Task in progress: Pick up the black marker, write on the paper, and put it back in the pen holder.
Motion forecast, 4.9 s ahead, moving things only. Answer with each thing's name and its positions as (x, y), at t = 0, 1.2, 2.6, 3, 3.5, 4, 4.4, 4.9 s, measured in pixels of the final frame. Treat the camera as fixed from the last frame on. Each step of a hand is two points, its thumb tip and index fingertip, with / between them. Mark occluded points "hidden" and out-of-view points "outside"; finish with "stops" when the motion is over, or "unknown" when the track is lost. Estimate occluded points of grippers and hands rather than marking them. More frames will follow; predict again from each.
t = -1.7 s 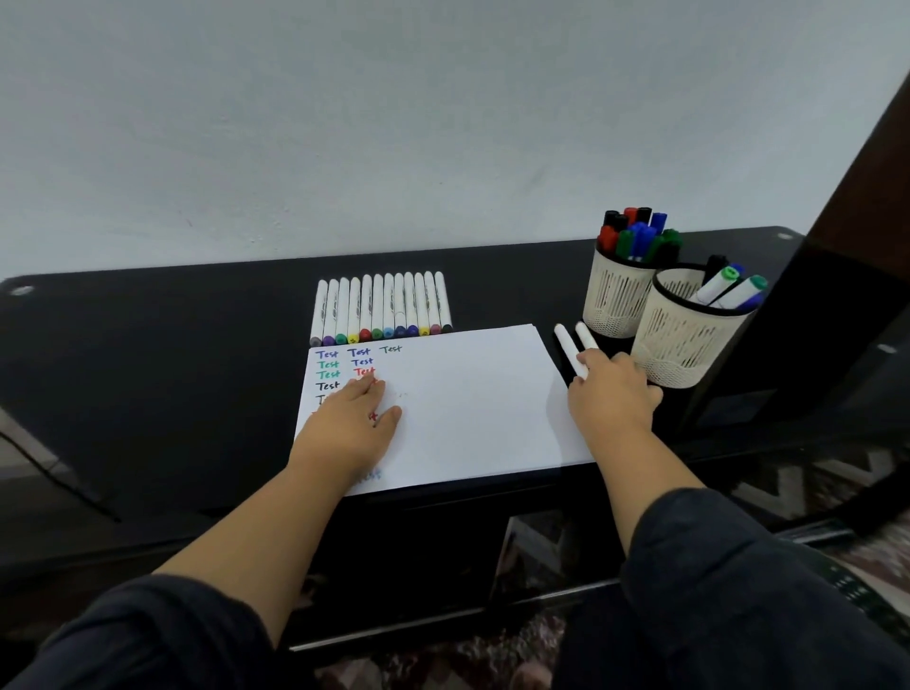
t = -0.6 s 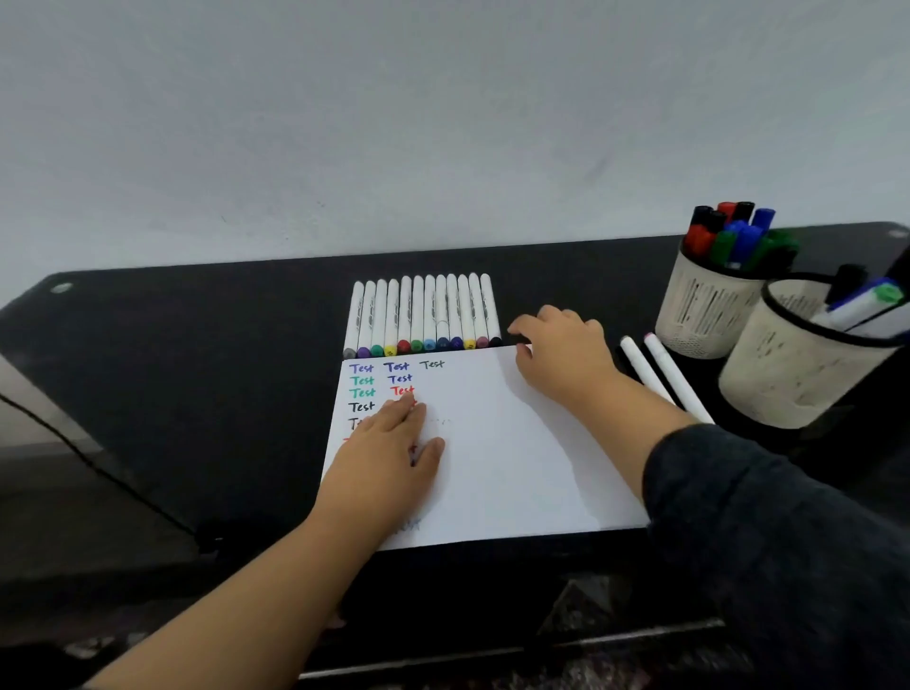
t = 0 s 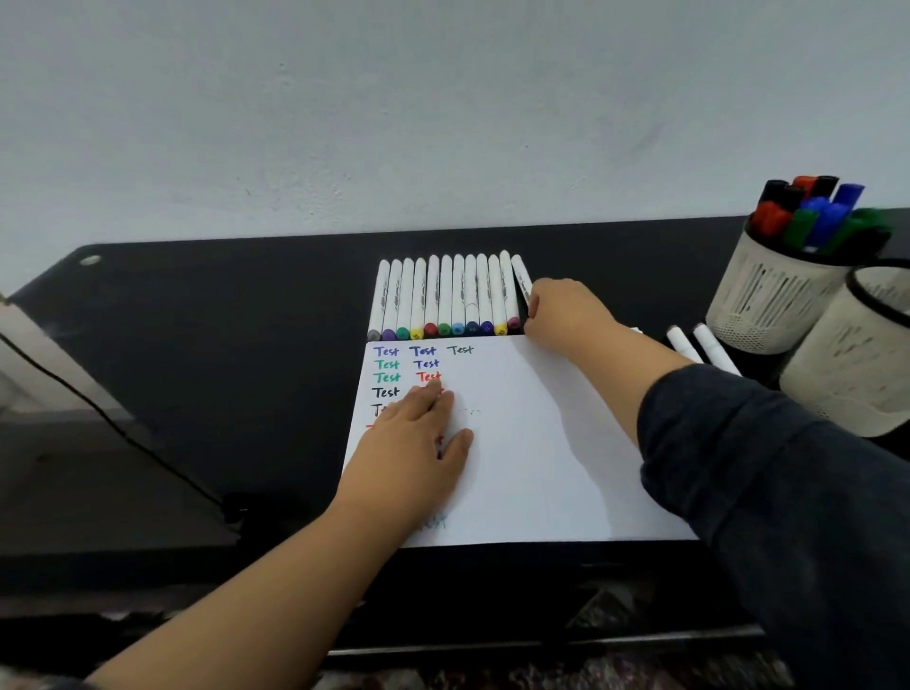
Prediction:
white marker with black end: (526, 289) (518, 396) (514, 371) (517, 374) (552, 358) (558, 363) (557, 347) (525, 294)
left hand: (466, 417)/(448, 370) (465, 414)/(461, 378) (454, 412)/(449, 382) (453, 411)/(446, 389) (398, 405)/(392, 377) (402, 404)/(381, 378) (401, 397)/(384, 370) (414, 362)/(401, 331)
right hand: (531, 315)/(534, 307) (581, 354)/(576, 345) (485, 363)/(482, 380) (485, 364)/(478, 378) (512, 353)/(512, 364) (525, 362)/(526, 375) (519, 332)/(516, 351) (474, 302)/(488, 308)

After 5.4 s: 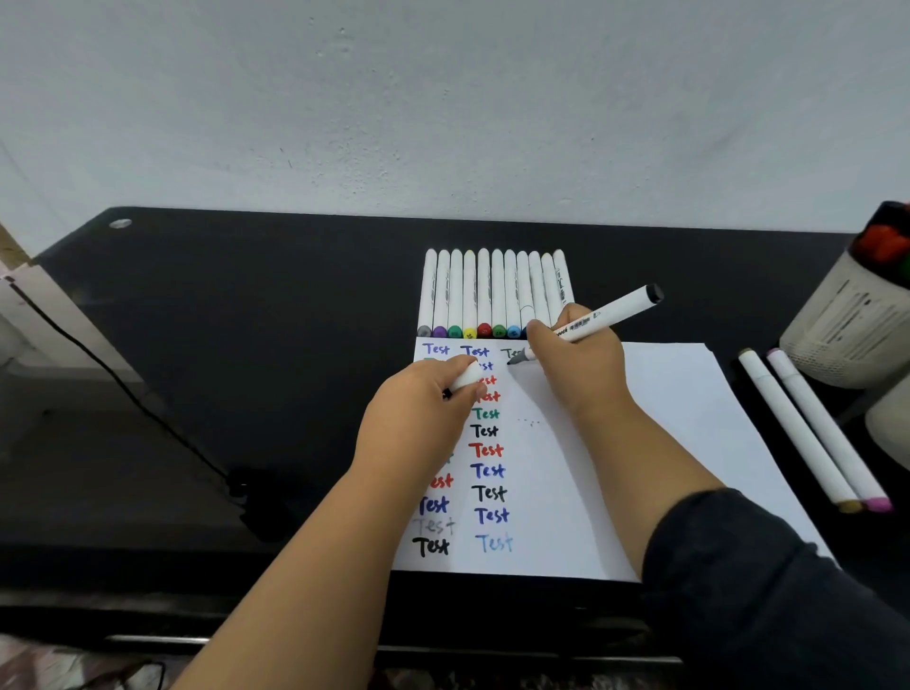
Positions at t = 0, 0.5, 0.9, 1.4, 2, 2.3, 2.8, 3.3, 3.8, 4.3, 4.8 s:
white marker with black end: (589, 323) (593, 322) (597, 323) (601, 329) (607, 323) (605, 323) (608, 321) (618, 322) (633, 323) (648, 358) (596, 371)
left hand: (478, 371)/(462, 335) (477, 373)/(464, 337) (479, 374)/(461, 338) (479, 375)/(463, 338) (480, 375)/(465, 338) (480, 376)/(465, 339) (481, 377)/(464, 340) (479, 378)/(464, 340) (484, 387)/(466, 347) (510, 418)/(515, 378) (509, 412)/(509, 360)
right hand: (536, 323)/(562, 342) (540, 328)/(561, 342) (548, 328)/(571, 342) (531, 308)/(553, 326) (554, 330)/(574, 345) (553, 333)/(578, 347) (562, 330)/(584, 341) (566, 329)/(587, 341) (555, 316)/(577, 330) (557, 341)/(602, 373) (521, 353)/(523, 380)

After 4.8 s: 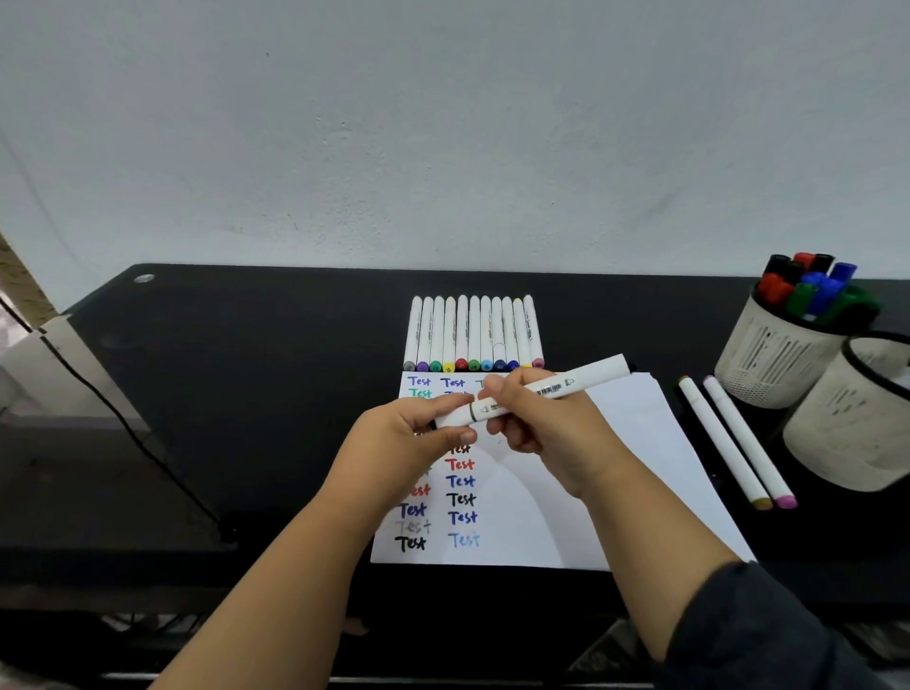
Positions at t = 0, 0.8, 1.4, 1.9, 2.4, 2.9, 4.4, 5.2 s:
white marker with black end: (540, 391) (534, 394) (519, 385) (641, 379) outside outside hidden (903, 355)
left hand: (474, 427)/(474, 385) (470, 418)/(479, 398) (468, 416)/(453, 377) (604, 406)/(587, 351) (638, 430)/(608, 383) (632, 449)/(604, 400) (637, 450)/(610, 401) (511, 420)/(500, 377)
right hand: (480, 378)/(483, 400) (481, 381)/(503, 397) (545, 373)/(575, 368) (668, 404)/(664, 387) outside outside (897, 364)/(897, 299) (606, 358)/(601, 348)

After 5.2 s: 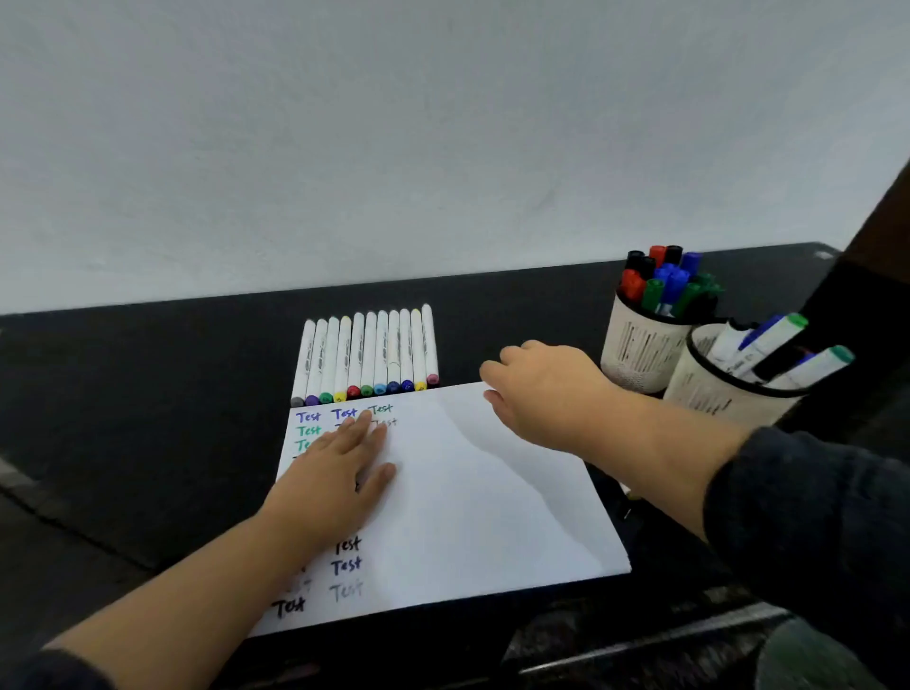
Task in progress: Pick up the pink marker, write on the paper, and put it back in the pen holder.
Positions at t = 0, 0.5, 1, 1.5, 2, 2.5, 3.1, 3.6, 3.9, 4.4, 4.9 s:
white marker with pink end: (429, 344) (429, 344) (442, 338) (449, 349) (400, 462) (382, 457) (406, 452) (405, 455) (409, 454) (451, 411) (445, 391)
left hand: (397, 449)/(388, 402) (392, 448)/(386, 396) (393, 447)/(385, 401) (394, 453)/(379, 400) (343, 477)/(339, 427) (305, 500)/(298, 450) (329, 510)/(326, 484) (334, 489)/(334, 453) (335, 489)/(333, 448) (290, 487)/(289, 452) (276, 461)/(282, 433)
right hand: (478, 377)/(479, 363) (459, 378)/(423, 350) (450, 360)/(456, 356) (463, 377)/(464, 363) (446, 445)/(432, 444) (369, 449)/(364, 457) (344, 456)/(341, 475) (349, 462)/(348, 495) (352, 454)/(347, 481) (390, 412)/(384, 416) (390, 391)/(410, 410)

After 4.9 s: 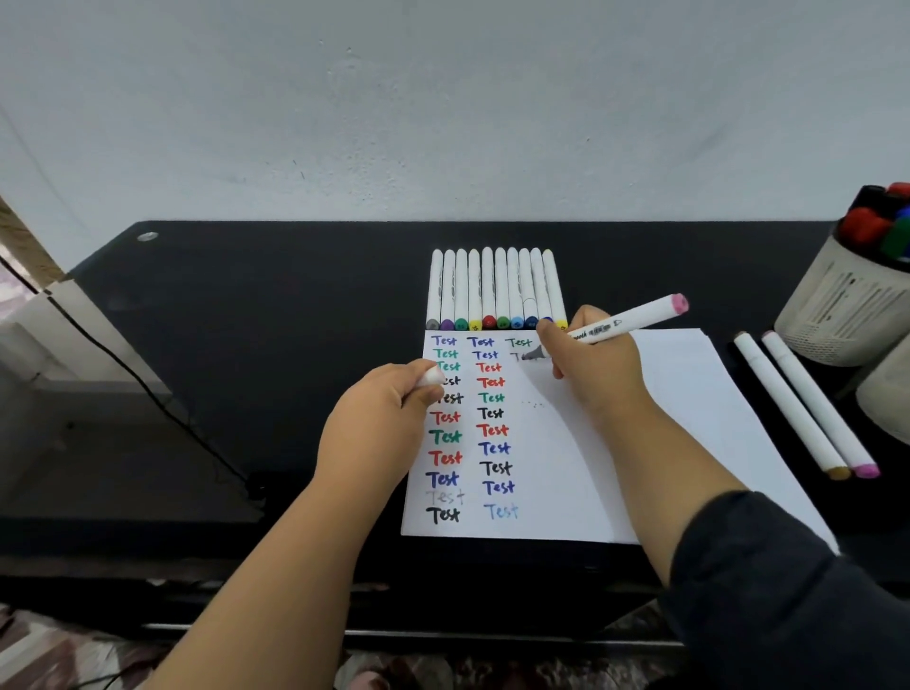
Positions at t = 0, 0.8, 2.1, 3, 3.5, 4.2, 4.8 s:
white marker with pink end: (609, 327) (602, 332) (610, 332) (637, 332) (591, 344) (569, 351) (534, 350)
left hand: (428, 372)/(430, 348) (443, 365)/(436, 335) (448, 369)/(443, 337) (475, 388)/(470, 350) (499, 408)/(505, 362) (482, 390)/(486, 370) (457, 384)/(455, 362)
right hand: (543, 321)/(568, 341) (540, 327)/(561, 344) (564, 337)/(580, 346) (542, 331)/(574, 339) (498, 353)/(529, 367) (483, 340)/(523, 358) (558, 322)/(592, 326)

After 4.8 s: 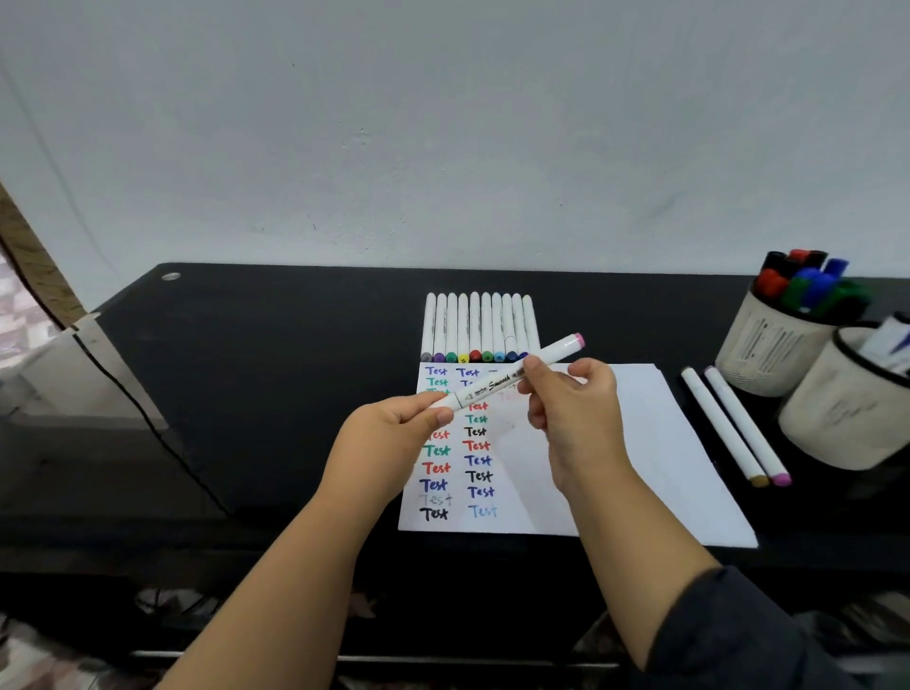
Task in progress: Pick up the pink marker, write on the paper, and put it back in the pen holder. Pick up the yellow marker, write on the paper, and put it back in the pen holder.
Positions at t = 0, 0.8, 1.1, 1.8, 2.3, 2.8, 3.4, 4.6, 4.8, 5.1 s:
white marker with pink end: (509, 374) (763, 371) outside outside outside (907, 338) (898, 342) stops
white marker with yellow end: (532, 326) (532, 326) (532, 326) (532, 326) (532, 326) (532, 326) (532, 326) (543, 324) (563, 315) (586, 322)
left hand: (448, 402)/(446, 385) (591, 386)/(570, 370) (615, 416)/(591, 381) (605, 423)/(586, 387) (604, 423)/(586, 386) (613, 421)/(595, 386) (521, 400)/(507, 370) (493, 402)/(488, 366) (497, 403)/(490, 367) (511, 398)/(495, 356)
right hand: (528, 353)/(555, 356) (743, 359)/(727, 335) (887, 342)/(876, 328) (872, 331)/(878, 344) (884, 331)/(900, 307) (882, 328)/(872, 304) (713, 346)/(729, 339) (559, 342)/(529, 325) (580, 335)/(573, 315) (612, 326)/(619, 314)

